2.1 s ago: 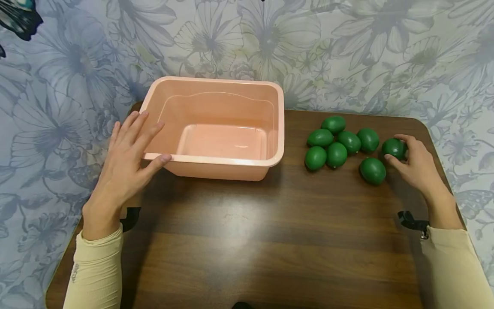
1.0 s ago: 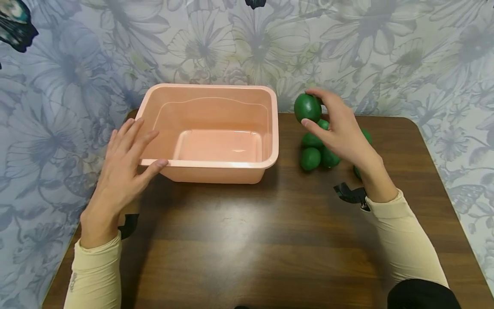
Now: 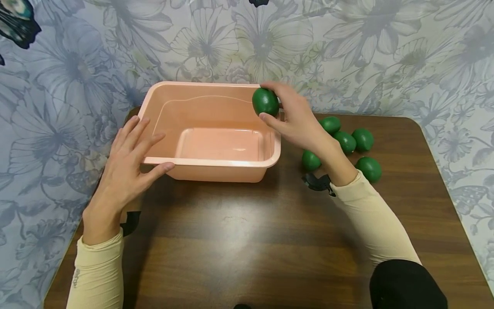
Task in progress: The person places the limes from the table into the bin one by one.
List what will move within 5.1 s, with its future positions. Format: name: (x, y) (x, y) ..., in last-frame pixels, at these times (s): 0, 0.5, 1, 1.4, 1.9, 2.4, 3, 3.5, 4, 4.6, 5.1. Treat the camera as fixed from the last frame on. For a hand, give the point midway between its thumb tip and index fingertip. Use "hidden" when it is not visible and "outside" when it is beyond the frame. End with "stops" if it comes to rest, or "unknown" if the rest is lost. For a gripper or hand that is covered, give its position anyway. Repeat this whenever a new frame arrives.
green lime: (266, 102) (240, 146) stops
green lime: (368, 169) (368, 169) (368, 169) (368, 169) (368, 169) (368, 169) (365, 170) (366, 171) (359, 160) (345, 140) (330, 126)
right hand: (254, 101) (261, 102) (294, 110) (320, 120) (349, 137) (368, 150) (358, 165) (359, 165) (352, 154) (339, 133) (324, 120)

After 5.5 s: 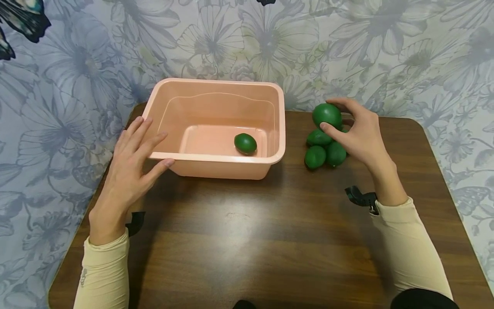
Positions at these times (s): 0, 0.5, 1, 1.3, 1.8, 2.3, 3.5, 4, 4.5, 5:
green lime: (327, 117) (308, 108) (290, 103) (277, 104) (255, 142) stops
right hand: (318, 114) (299, 103) (279, 99) (265, 99) (263, 98) (290, 111) (350, 126) (359, 134) stops

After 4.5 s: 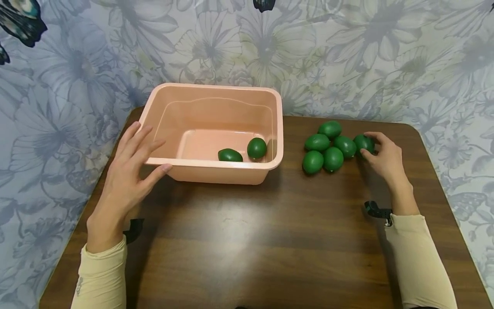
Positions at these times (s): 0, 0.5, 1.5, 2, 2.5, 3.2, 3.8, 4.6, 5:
green lime: (364, 146) (364, 146) (365, 148) (365, 150) (365, 146) (341, 119) (311, 106) (270, 103) (189, 154)
right hand: (356, 142) (355, 142) (359, 144) (359, 147) (361, 141) (336, 117) (304, 104) (263, 102) (270, 107)

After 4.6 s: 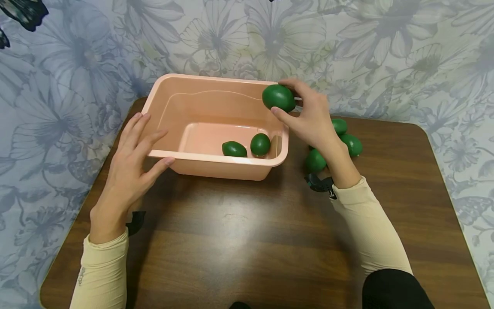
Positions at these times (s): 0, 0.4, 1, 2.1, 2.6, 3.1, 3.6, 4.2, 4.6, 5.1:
green lime: (279, 99) (192, 149) stops
green lime: (353, 145) (353, 145) (353, 145) (353, 145) (353, 145) (351, 143) (355, 142) (352, 132) (337, 120) (309, 101)
right hand: (270, 97) (277, 103) (296, 113) (335, 123) (344, 131) (344, 136) (349, 138) (345, 126) (330, 114) (299, 95)

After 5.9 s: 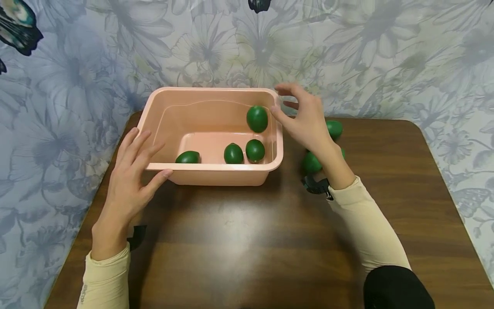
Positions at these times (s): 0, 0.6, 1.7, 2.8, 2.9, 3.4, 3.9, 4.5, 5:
green lime: (334, 130) (334, 130) (330, 129) (336, 122) (333, 119) (315, 102) (274, 99) (257, 109) (226, 137)
left hand: (160, 156) (161, 157) (159, 156) (155, 155) (154, 154) (139, 134) (145, 117) (146, 110) (149, 110)
right hand: (267, 99) (309, 111) (323, 127) (329, 120) (327, 117) (310, 101) (266, 99) (248, 108) (275, 102)

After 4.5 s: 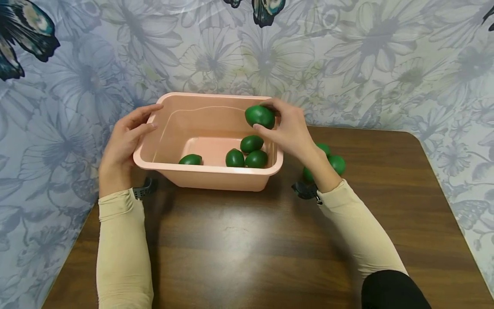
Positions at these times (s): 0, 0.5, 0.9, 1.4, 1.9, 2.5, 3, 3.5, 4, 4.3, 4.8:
green lime: (260, 118) (230, 144) stops
green lime: (337, 166) (337, 166) (337, 166) (337, 166) (337, 166) (334, 167) (338, 162) (327, 138) (307, 120) (290, 111) (263, 123)
right hand: (251, 116) (277, 111) (305, 127) (320, 143) (324, 155) (324, 166) (329, 160) (317, 136) (297, 118) (280, 110) (262, 114)

